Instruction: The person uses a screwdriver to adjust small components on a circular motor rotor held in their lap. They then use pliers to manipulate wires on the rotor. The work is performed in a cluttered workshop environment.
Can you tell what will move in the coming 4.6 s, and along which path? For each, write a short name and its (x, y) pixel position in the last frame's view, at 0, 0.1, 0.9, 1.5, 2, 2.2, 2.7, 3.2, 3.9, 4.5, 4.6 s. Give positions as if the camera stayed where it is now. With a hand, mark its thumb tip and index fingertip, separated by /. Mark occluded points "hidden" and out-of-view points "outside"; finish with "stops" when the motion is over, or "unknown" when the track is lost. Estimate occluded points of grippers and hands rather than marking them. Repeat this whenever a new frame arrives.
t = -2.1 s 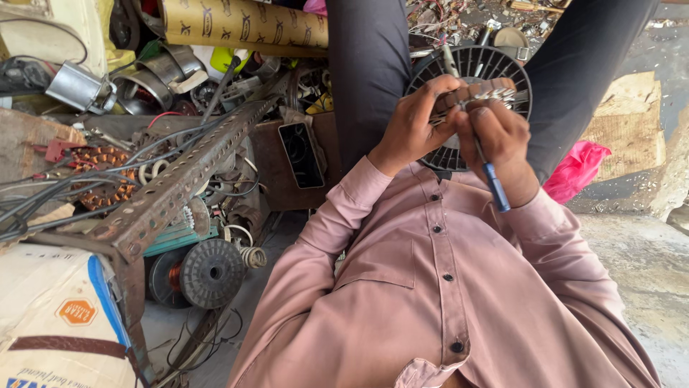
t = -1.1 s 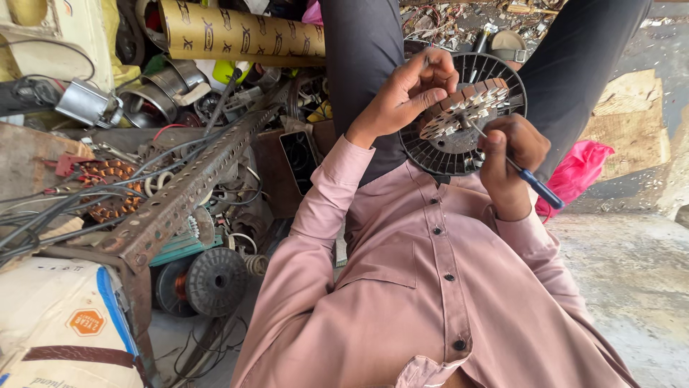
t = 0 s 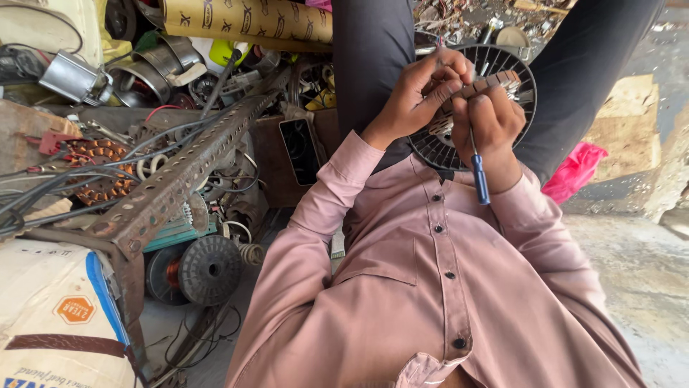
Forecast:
blue-handled screwdriver: (475, 152) (488, 151) (509, 130) (486, 152) (491, 149) (492, 146) (497, 143) (541, 127) (523, 131) (513, 130) (508, 132)
slotted metal motor rotor with shaft: (474, 97) (476, 97) (453, 108) (453, 108) (445, 107) (442, 110) (455, 111) (485, 97) (466, 102) stops
left hand: (461, 85)/(462, 72) (459, 84)/(461, 71) (446, 100)/(447, 85) (443, 86)/(450, 79) (446, 91)/(459, 76) (438, 101)/(452, 81) (438, 91)/(441, 78) (469, 43)/(477, 24) (462, 79)/(468, 67) (466, 83)/(470, 69) (467, 81)/(473, 64)
right hand: (459, 97)/(471, 114) (473, 100)/(488, 120) (461, 106)/(498, 110) (457, 119)/(481, 124) (457, 118)/(486, 124) (458, 118)/(489, 120) (463, 113)/(493, 115) (507, 96)/(526, 102) (480, 95)/(508, 105) (465, 95)/(507, 103) (463, 93)/(504, 108)

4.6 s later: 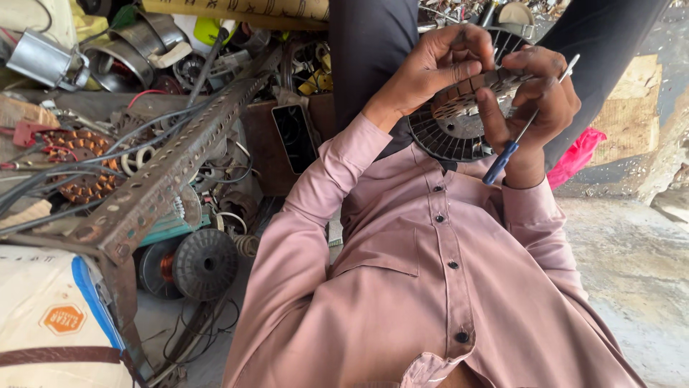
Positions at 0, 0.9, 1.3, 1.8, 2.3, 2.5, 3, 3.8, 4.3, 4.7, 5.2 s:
blue-handled screwdriver: (524, 129) (531, 114) (529, 116) (526, 126) (539, 138) (539, 136) (541, 139) (525, 126) (528, 124) (520, 131) (540, 127)
slotted metal motor rotor with shaft: (474, 92) (467, 94) (469, 97) (477, 95) (488, 101) (488, 101) (494, 102) (495, 94) (480, 99) (476, 99) (474, 94)
left hand: (479, 71)/(487, 52) (479, 75)/(483, 54) (482, 78)/(479, 67) (489, 73)/(470, 68) (471, 32)/(484, 10) (486, 89)/(509, 59) (492, 70)/(494, 62) (477, 77)/(487, 59) (476, 87)/(481, 63) (480, 86)/(482, 66) (483, 71)/(490, 58)
right hand: (477, 86)/(521, 103) (477, 88)/(519, 91) (471, 92)/(526, 93) (477, 89)/(521, 100) (502, 98)/(531, 107) (501, 98)/(534, 110) (502, 105)/(540, 113) (498, 91)/(531, 101) (487, 92)/(519, 87) (479, 95)/(514, 105) (491, 100)/(528, 94)

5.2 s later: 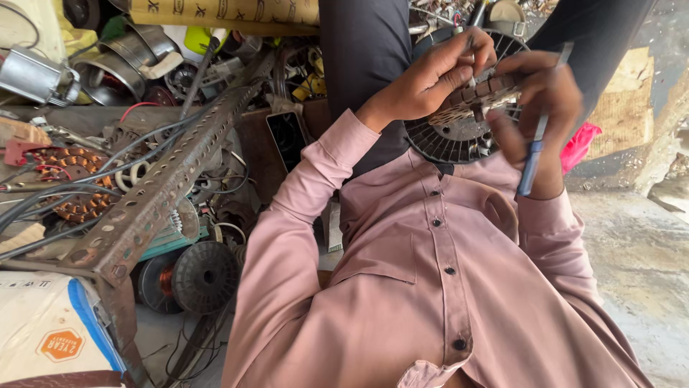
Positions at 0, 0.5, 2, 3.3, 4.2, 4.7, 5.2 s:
blue-handled screwdriver: (540, 129) (531, 128) (540, 131) (549, 129) (527, 124) (557, 136) (545, 135)
slotted metal motor rotor with shaft: (472, 97) (484, 94) (482, 102) (485, 101) (493, 93) (495, 99) (503, 97)
left hand: (480, 73)/(487, 60) (471, 59)/(476, 60) (477, 41)/(497, 23) (488, 80)/(508, 55) (494, 71)/(495, 54) (476, 32)/(475, 35) (499, 72)/(521, 60)
right hand: (489, 103)/(527, 96) (485, 94)/(527, 97) (495, 99)/(532, 107) (495, 102)/(537, 115) (495, 87)/(532, 98) (522, 101)/(544, 107) (516, 94)/(539, 104)

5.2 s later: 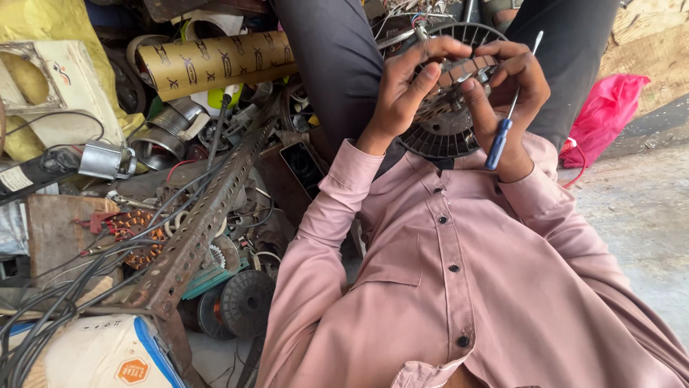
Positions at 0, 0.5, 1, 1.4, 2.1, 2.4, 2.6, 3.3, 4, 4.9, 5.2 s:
blue-handled screwdriver: (510, 110) (511, 100) (515, 103) (500, 96) (499, 101) (498, 102) (508, 93) (500, 100) (490, 104) (502, 103) (500, 106)
left hand: (434, 68)/(459, 49) (453, 73)/(457, 44) (430, 32)/(433, 30) (434, 72)/(449, 50) (445, 73)/(440, 48) (446, 69)/(442, 55) (444, 64)/(451, 47) (439, 61)/(448, 49) (440, 73)/(445, 37) (449, 65)/(454, 47) (452, 67)/(449, 45)
right hand: (468, 79)/(497, 82) (454, 82)/(495, 87) (464, 81)/(495, 84) (450, 76)/(497, 75) (444, 84)/(489, 83) (441, 85)/(492, 84) (445, 91)/(497, 79) (454, 81)/(502, 81) (450, 76)/(488, 81) (458, 75)/(502, 84) (456, 84)/(497, 87)

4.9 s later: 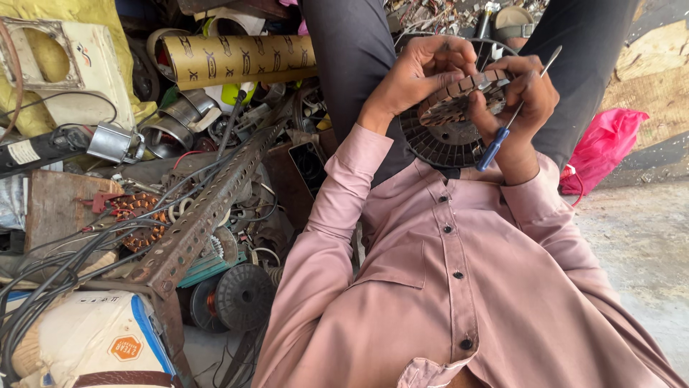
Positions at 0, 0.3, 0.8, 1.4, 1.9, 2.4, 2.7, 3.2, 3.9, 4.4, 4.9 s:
blue-handled screwdriver: (512, 117) (510, 120) (519, 113) (520, 118) (524, 99) (523, 104) (528, 96) (514, 108) (534, 91) (532, 111) (520, 109)
left hand: (464, 78)/(470, 61) (467, 80)/(465, 59) (465, 76)/(468, 62) (457, 64)/(475, 47) (461, 76)/(469, 51) (447, 56)/(461, 24) (457, 75)/(465, 54) (464, 80)/(468, 58) (470, 74)/(457, 72) (440, 40)/(448, 19) (454, 71)/(460, 55)
right hand: (472, 88)/(513, 99) (469, 96)/(508, 102) (473, 94)/(513, 96) (482, 85)/(511, 95) (467, 88)/(518, 89) (475, 84)/(517, 90) (469, 88)/(522, 89) (455, 95)/(506, 94) (470, 92)/(517, 84) (493, 84)/(518, 97) (470, 88)/(518, 100)

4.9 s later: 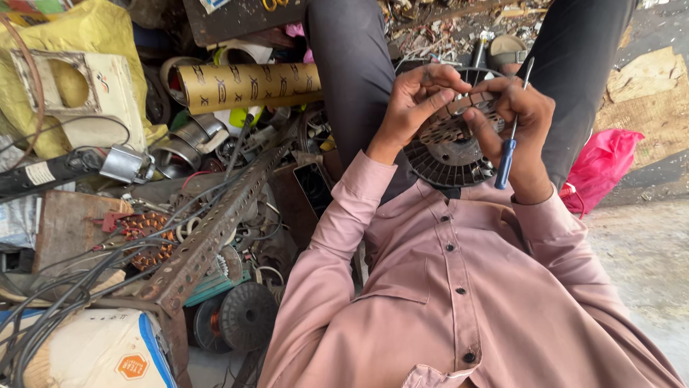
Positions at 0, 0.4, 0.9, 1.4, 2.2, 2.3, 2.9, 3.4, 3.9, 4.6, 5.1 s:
blue-handled screwdriver: (512, 130) (507, 123) (504, 126) (519, 116) (504, 138) (506, 136) (525, 133) (506, 125) (496, 124) (505, 123) (535, 128)
left hand: (451, 95)/(455, 80) (451, 97)/(452, 87) (461, 92)/(449, 86) (462, 93)/(454, 92) (446, 82)/(454, 69) (457, 103)/(464, 85) (449, 72)/(457, 57) (445, 106)/(454, 93) (441, 105)/(447, 73) (442, 107)/(453, 88) (460, 93)/(469, 71)
right hand: (466, 110)/(511, 123) (462, 106)/(505, 118) (460, 107)/(502, 112) (462, 106)/(506, 108) (465, 113)/(499, 124) (467, 111)/(500, 123) (483, 114)/(510, 125) (464, 110)/(510, 116) (463, 111)/(491, 110) (458, 109)/(505, 116) (493, 105)/(522, 116)

